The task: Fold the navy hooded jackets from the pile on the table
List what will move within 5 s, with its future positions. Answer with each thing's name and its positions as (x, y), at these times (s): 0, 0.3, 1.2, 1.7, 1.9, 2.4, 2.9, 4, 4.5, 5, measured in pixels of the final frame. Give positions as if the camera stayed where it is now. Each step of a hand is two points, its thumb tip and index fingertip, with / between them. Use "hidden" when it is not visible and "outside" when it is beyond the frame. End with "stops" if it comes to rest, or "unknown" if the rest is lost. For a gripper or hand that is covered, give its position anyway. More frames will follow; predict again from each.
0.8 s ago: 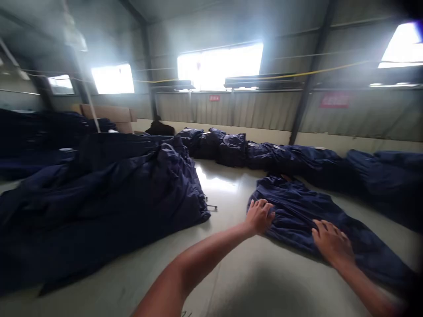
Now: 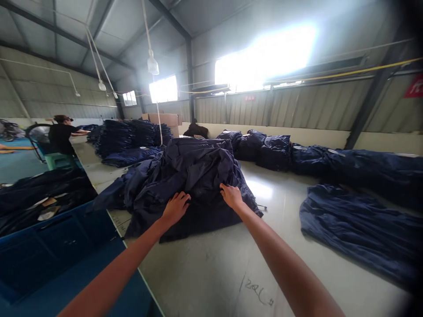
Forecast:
navy hooded jacket: (188, 189) (191, 194) (245, 247) outside outside outside outside outside outside outside
left hand: (187, 203)/(190, 200) (188, 196)/(188, 184) (229, 204)/(236, 200) (333, 270)/(345, 245) (287, 269)/(290, 239) (278, 307)/(287, 268) (239, 209)/(233, 210) (306, 266)/(313, 246) (275, 260)/(287, 255) (271, 255)/(290, 248)
right hand: (222, 191)/(220, 187) (227, 175)/(223, 175) (334, 287)/(323, 283) unknown

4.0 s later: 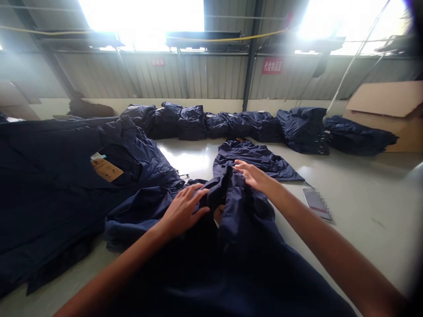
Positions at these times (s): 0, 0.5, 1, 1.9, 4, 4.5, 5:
navy hooded jacket: (215, 251) (216, 245) (221, 251) (223, 259) (221, 247) (223, 257) (218, 207)
left hand: (204, 208)/(208, 192) (192, 216)/(201, 206) (189, 215)/(202, 201) (196, 217)/(205, 211) unknown
right hand: (236, 167)/(233, 164) (236, 195)/(234, 193) (276, 189)/(280, 174) (289, 187)/(290, 179) outside outside/(260, 310) (266, 179)/(262, 167)

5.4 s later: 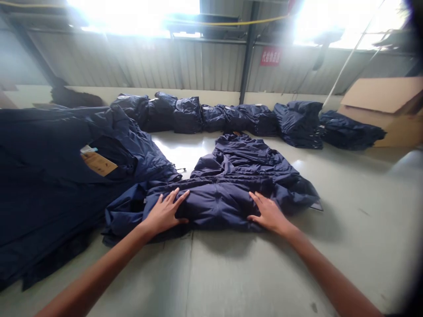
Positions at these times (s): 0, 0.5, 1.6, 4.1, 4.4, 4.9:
navy hooded jacket: (215, 201) (221, 235) (216, 192) (220, 246) (225, 254) (217, 241)
left hand: (187, 219)/(191, 194) (167, 255)/(185, 239) (200, 225)/(203, 207) (187, 203)/(191, 191) (198, 205)/(206, 195) (286, 252)/(299, 240)
right hand: (249, 215)/(247, 195) (272, 255)/(261, 243) (265, 207)/(271, 193) (259, 216)/(257, 201) (315, 245)/(312, 237) outside/(362, 290)

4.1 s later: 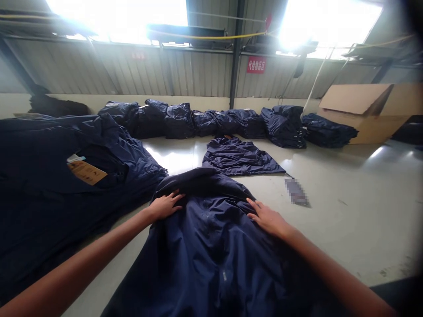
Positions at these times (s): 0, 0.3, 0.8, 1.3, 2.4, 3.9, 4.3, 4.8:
navy hooded jacket: (215, 247) (219, 254) (211, 242) (212, 235) (210, 224) (210, 233) (214, 233) (213, 236)
left hand: (180, 207)/(184, 195) (191, 208)/(199, 198) (275, 245)/(287, 233) (264, 230)/(273, 217) (239, 192)/(239, 178) (200, 192)/(205, 184) (207, 195)/(204, 192) (200, 191)/(195, 188)
right hand: (250, 214)/(248, 200) (301, 236)/(299, 229) (352, 300)/(344, 274) (357, 239)/(350, 231) (239, 174)/(241, 165) (228, 192)/(229, 181) (227, 190)/(230, 192) (227, 192)/(228, 187)

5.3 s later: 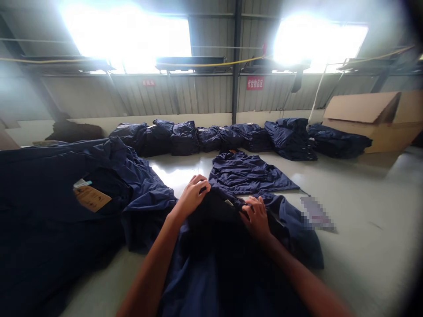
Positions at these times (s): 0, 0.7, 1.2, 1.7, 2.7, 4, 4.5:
navy hooded jacket: (221, 260) (223, 267) (224, 260) (224, 261) (229, 268) (222, 269) (224, 263)
left hand: (205, 190)/(209, 191) (213, 220)/(211, 214) (209, 209)/(223, 204) (221, 208)/(227, 206) (224, 226)/(222, 213) (219, 222)/(224, 219) (219, 221)/(226, 215)
right hand: (241, 211)/(241, 211) (234, 224)/(233, 220) (236, 228)/(232, 221) (230, 221)/(228, 216) (237, 212)/(236, 206) (228, 213)/(223, 207) (231, 214)/(227, 213)

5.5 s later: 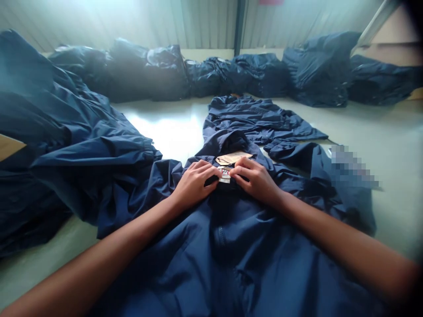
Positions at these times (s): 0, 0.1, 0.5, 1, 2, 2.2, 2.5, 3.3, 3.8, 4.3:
navy hooded jacket: (225, 242) (224, 239) (223, 232) (224, 240) (234, 242) (228, 233) (226, 233) (226, 234) (223, 231) (220, 217)
left hand: (217, 179)/(221, 179) (217, 179)/(221, 179) (219, 174)/(219, 168) (209, 165)/(204, 151) (272, 186)/(269, 175) (307, 179)/(303, 171) (321, 203)/(324, 185) (332, 206)/(337, 198) (346, 223)/(367, 203) (331, 238)/(344, 209)
right hand: (233, 174)/(229, 177) (233, 174)/(229, 177) (233, 172)/(226, 170) (242, 166)/(238, 162) (304, 147)/(303, 146) (334, 145)/(315, 155) (313, 166)/(313, 147) (420, 202)/(379, 165) outside outside

